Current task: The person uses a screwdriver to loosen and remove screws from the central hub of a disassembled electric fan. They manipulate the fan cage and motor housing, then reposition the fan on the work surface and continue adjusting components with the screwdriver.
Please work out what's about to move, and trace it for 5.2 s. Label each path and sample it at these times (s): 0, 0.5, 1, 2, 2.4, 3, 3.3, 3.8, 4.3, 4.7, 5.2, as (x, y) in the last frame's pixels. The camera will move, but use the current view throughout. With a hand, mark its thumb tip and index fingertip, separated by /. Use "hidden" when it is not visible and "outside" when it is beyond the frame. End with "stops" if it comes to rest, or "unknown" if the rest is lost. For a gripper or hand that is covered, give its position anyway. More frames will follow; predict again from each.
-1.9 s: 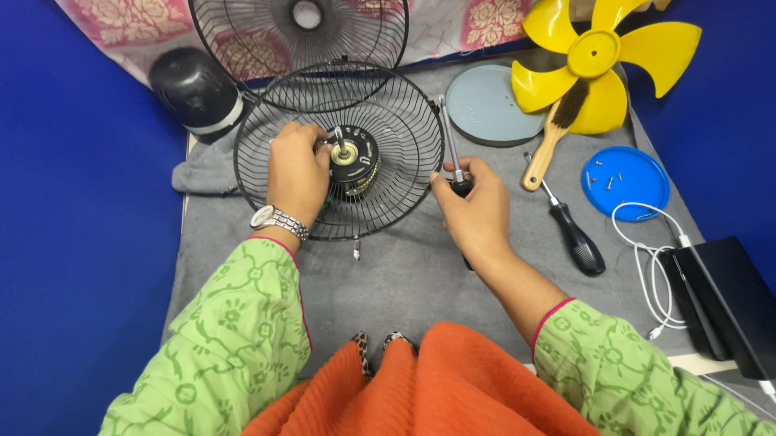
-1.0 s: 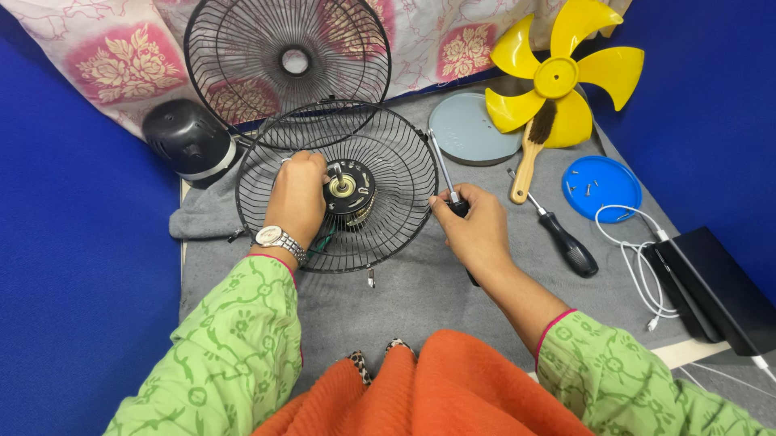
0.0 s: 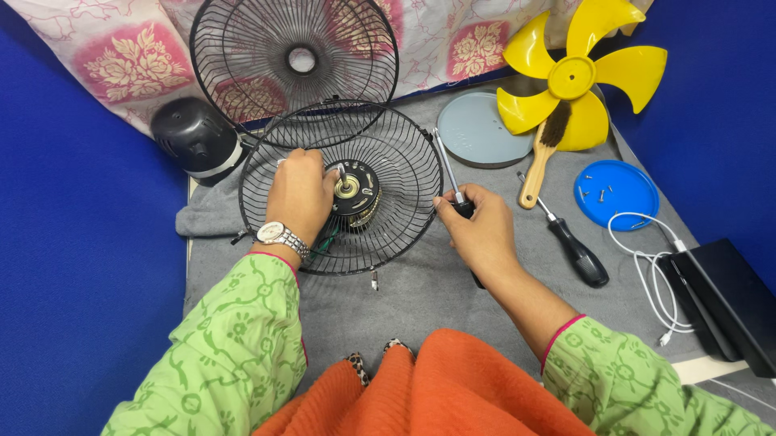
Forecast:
black-handled screwdriver: (463, 206) (460, 206) (459, 210) (462, 207) (459, 203) (462, 202) (465, 196) (465, 184) (470, 175) (430, 166) (410, 172)
right hand: (435, 200)/(443, 207) (433, 199)/(443, 208) (434, 205)/(442, 210) (433, 203)/(441, 208) (429, 202)/(438, 206) (431, 203)/(439, 208) (434, 197)/(440, 199) (436, 185)/(442, 189) (447, 169)/(450, 171) (401, 171)/(404, 160) (388, 181)/(386, 175)

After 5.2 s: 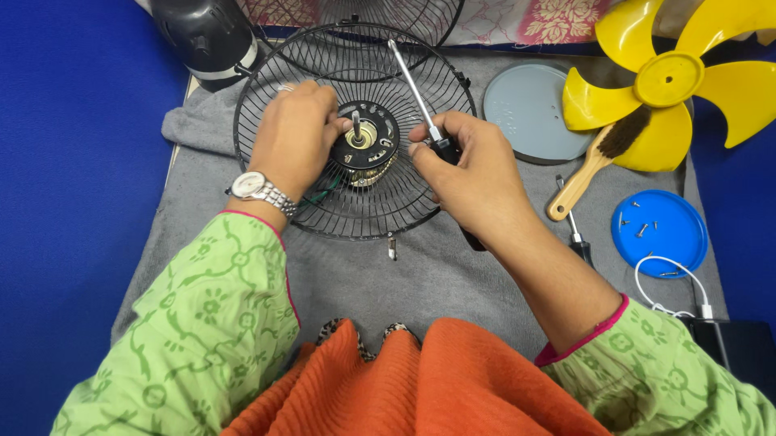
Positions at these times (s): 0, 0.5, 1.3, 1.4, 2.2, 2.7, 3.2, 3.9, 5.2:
black-handled screwdriver: (443, 147) (436, 183) (441, 144) (448, 130) (457, 56) (393, 106) (392, 54) (357, 36) (340, 54)
fan motor with attached rear wire cage: (360, 136) (354, 132) (350, 137) (354, 135) (354, 135) (359, 138) (355, 140) (356, 138) (366, 151)
left hand: (346, 119)/(331, 108) (193, 125)/(258, 140) (234, 134)/(195, 117) (239, 130)/(184, 95) (264, 111)/(218, 84) (209, 125)/(310, 131) (205, 111)/(297, 122) (224, 116)/(275, 123) outside
right hand: (414, 150)/(414, 143) (414, 189)/(415, 184) (457, 137)/(432, 102) (451, 131)/(429, 91) (437, 48)/(422, 54) (356, 108)/(361, 84) (363, 57)/(367, 68) (331, 39)/(361, 54) (316, 74)/(337, 50)

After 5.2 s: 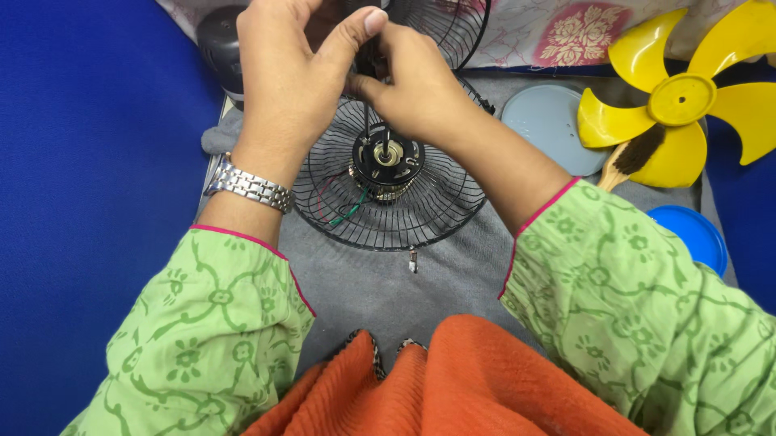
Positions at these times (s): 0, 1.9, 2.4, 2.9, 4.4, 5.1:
black-handled screwdriver: (367, 63) (371, 74) (408, 65) (448, 56) (379, 70) (364, 53)
left hand: (380, 7)/outside (361, 136)/(362, 122) (362, 138)/(360, 123) (356, 136)/(372, 123) (358, 145)/(355, 127) (356, 144)/(355, 128)
right hand: (343, 81)/(363, 59) (360, 53)/(360, 53) unknown

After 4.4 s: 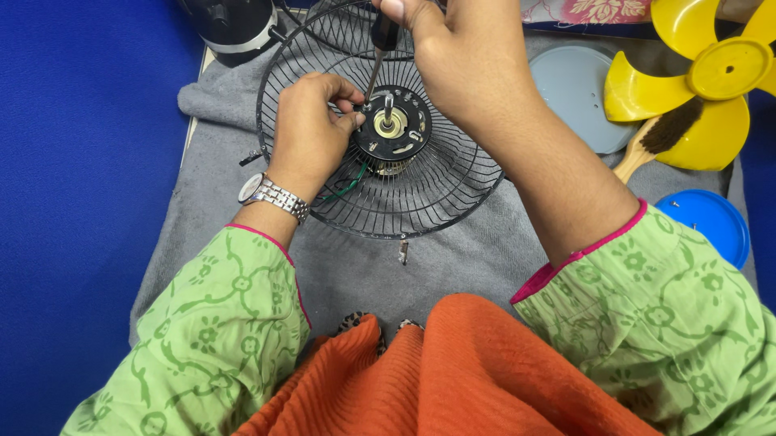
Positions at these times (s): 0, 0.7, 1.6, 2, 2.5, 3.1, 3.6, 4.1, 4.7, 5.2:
black-handled screwdriver: (386, 31) (369, 11) (363, 44) (370, 15) (372, 17) (352, 10) (351, 11) outside outside outside
right hand: outside (346, 23)/outside outside outside outside outside outside outside outside outside

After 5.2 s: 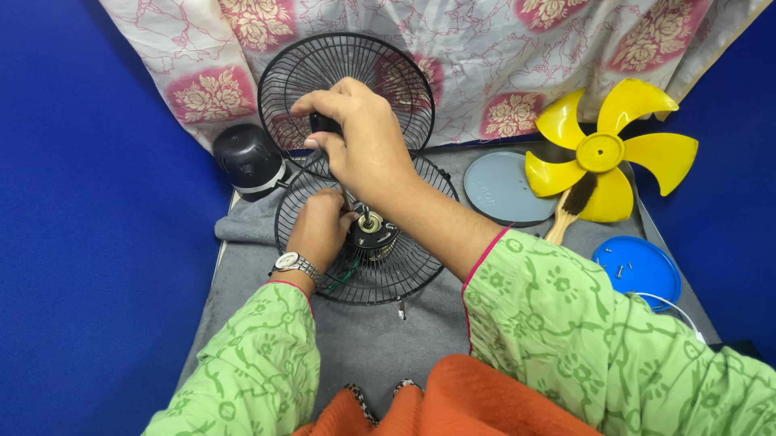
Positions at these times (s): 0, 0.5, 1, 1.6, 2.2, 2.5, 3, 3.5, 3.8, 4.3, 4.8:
black-handled screwdriver: (329, 145) (327, 147) (325, 149) (321, 153) (332, 168) (333, 172) (344, 175) (341, 171) (352, 174) (355, 180) (348, 181)
right hand: (311, 143)/(301, 107) (312, 135)/(296, 100) (314, 134)/(293, 91) (308, 143)/(288, 107) (317, 153)/(313, 119) (315, 148)/(326, 115) (319, 135)/(345, 110) (353, 162)/(331, 162) (326, 155)/(348, 132) (339, 171)/(350, 134) (355, 175)/(339, 141)

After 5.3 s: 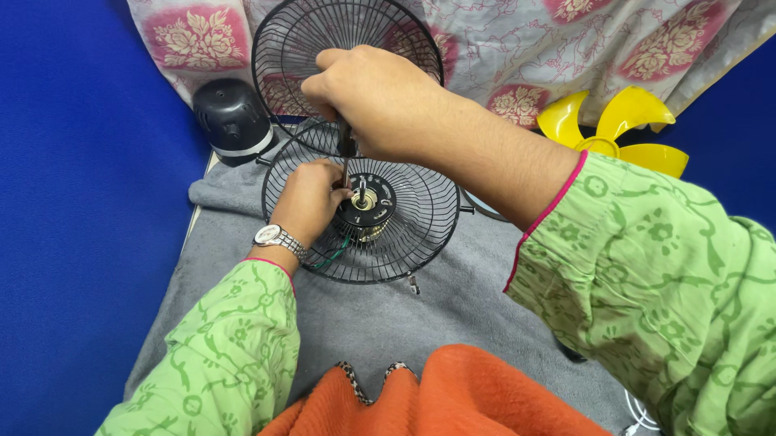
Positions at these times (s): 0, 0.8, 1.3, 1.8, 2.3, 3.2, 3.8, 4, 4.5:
black-handled screwdriver: (347, 143) (362, 141) (360, 146) (351, 146) (345, 146) (342, 148) (437, 163) (452, 174) (452, 172)
right hand: (357, 137)/(338, 104) (343, 116)/(366, 88) (340, 122)/(365, 88) (343, 122)/(352, 95) (348, 130)/(334, 114) (346, 134)/(335, 122) (457, 156)/(463, 136) (479, 169)/(487, 150) (478, 165)/(489, 146)

